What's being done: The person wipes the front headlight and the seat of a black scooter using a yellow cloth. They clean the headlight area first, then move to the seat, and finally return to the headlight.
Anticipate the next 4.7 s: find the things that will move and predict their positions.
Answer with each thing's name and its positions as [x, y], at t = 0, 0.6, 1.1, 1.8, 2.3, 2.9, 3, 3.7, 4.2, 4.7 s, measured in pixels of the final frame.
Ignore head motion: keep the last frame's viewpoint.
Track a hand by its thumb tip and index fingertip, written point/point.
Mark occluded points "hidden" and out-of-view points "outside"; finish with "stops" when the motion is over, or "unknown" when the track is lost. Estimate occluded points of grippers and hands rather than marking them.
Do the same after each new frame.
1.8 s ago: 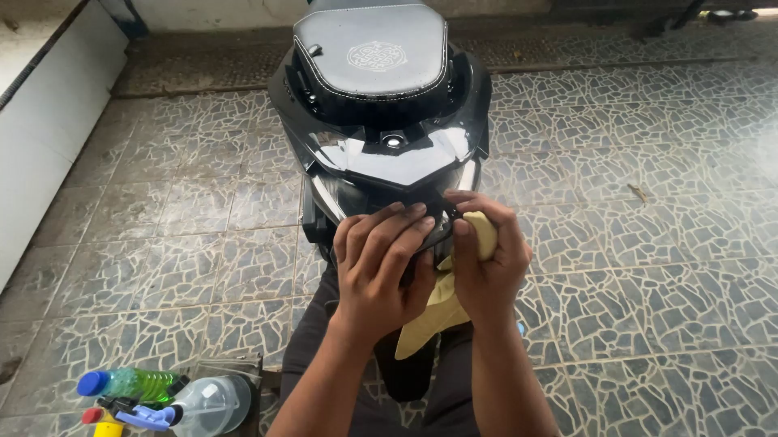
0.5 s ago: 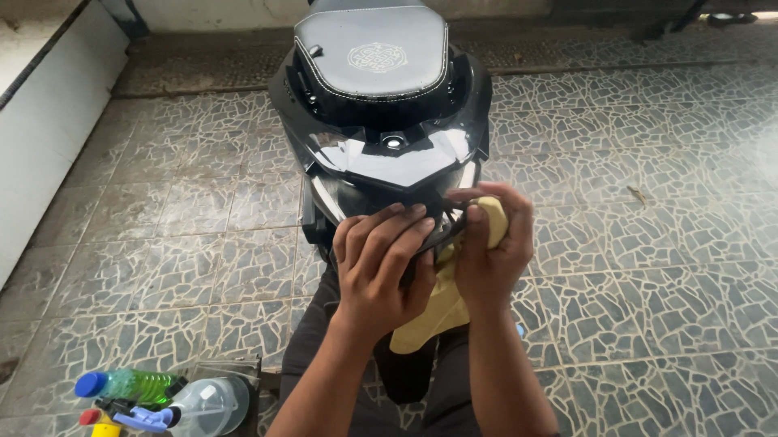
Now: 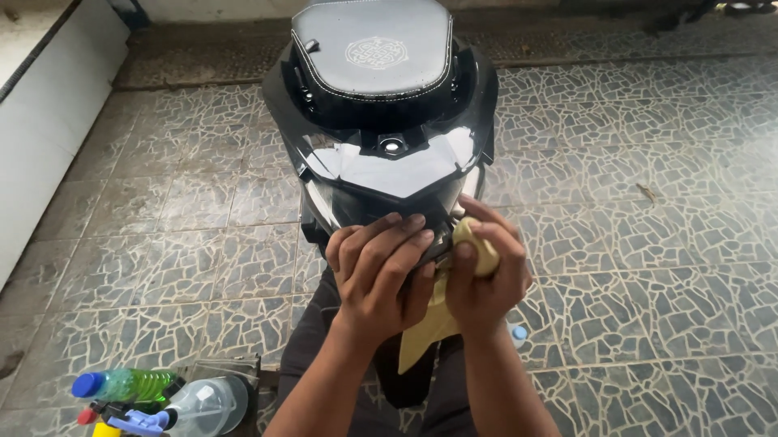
yellow cloth: [435, 313] [433, 306] [444, 294] [436, 323] [463, 298] [488, 285] [482, 277] [470, 297] [474, 284] [473, 321]
left hand: [437, 263]/[433, 235] [429, 260]/[430, 237] [438, 258]/[436, 233] [440, 261]/[439, 234] [462, 252]/[431, 244] [462, 252]/[433, 237] [460, 248]/[436, 238] [447, 254]/[433, 235] stops
right hand: [461, 243]/[471, 229] [468, 253]/[458, 212] [488, 202]/[456, 186] [472, 264]/[493, 213] [490, 224]/[506, 215] [496, 179]/[499, 163] [497, 166]/[495, 153] [483, 188]/[483, 176] [495, 166]/[495, 159] [487, 241]/[488, 225]

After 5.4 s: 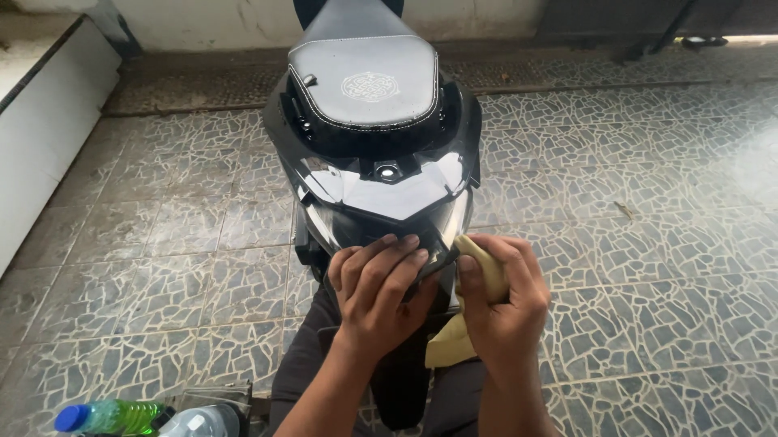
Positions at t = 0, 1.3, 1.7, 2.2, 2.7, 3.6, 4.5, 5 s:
yellow cloth: [455, 335] [451, 322] [465, 323] [478, 326] [466, 331] [448, 294] [438, 308] [452, 297]
left hand: [438, 266]/[425, 258] [447, 273]/[425, 261] [449, 271]/[421, 266] [448, 273]/[418, 266] [450, 276]/[429, 256] [415, 276]/[432, 265] [418, 299]/[442, 263] [423, 295]/[445, 262]
right hand: [468, 257]/[470, 241] [469, 280]/[471, 267] [477, 242]/[478, 236] [481, 240]/[482, 231] [473, 240]/[481, 225] [436, 272]/[452, 257] [426, 287]/[446, 275] [457, 277]/[467, 268]

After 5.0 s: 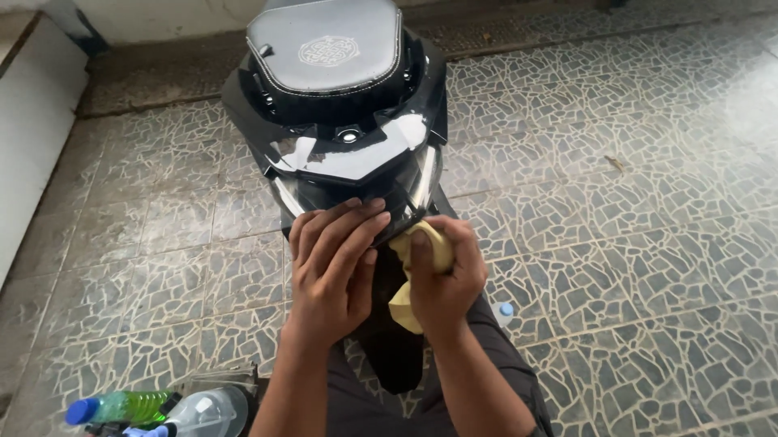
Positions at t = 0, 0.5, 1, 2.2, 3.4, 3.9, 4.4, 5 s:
yellow cloth: [413, 252] [408, 264] [456, 282] [420, 296] [434, 253] [410, 266] [412, 271] [410, 273]
left hand: [371, 248]/[389, 213] [367, 251]/[384, 217] [371, 247]/[386, 219] [368, 235]/[389, 221] [374, 234]/[385, 217] [384, 239]/[386, 218] stops
right hand: [415, 233]/[427, 224] [392, 254]/[410, 239] [373, 255]/[388, 247] [428, 208]/[448, 198] [464, 221]/[468, 182] [410, 235]/[402, 202] [413, 236]/[404, 207] [413, 236]/[404, 209]

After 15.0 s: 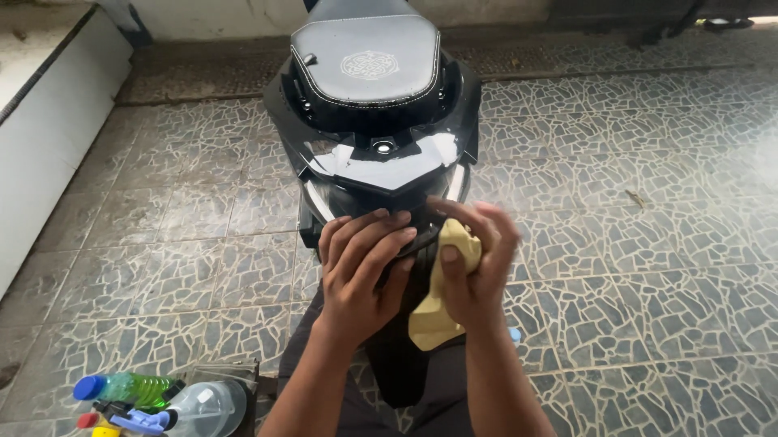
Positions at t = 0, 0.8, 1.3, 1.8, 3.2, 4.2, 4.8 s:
yellow cloth: [438, 286] [432, 280] [415, 286] [426, 279] [443, 277] [430, 287] [424, 289]
left hand: [413, 253]/[415, 229] [388, 262]/[412, 230] [394, 264]/[413, 233] [399, 259]/[412, 231] [388, 263]/[415, 235] stops
right hand: [448, 243]/[473, 214] [423, 253]/[445, 249] [397, 265]/[415, 264] [408, 256]/[422, 257] [431, 250]/[444, 252] [409, 265]/[427, 264] [403, 269]/[417, 266]

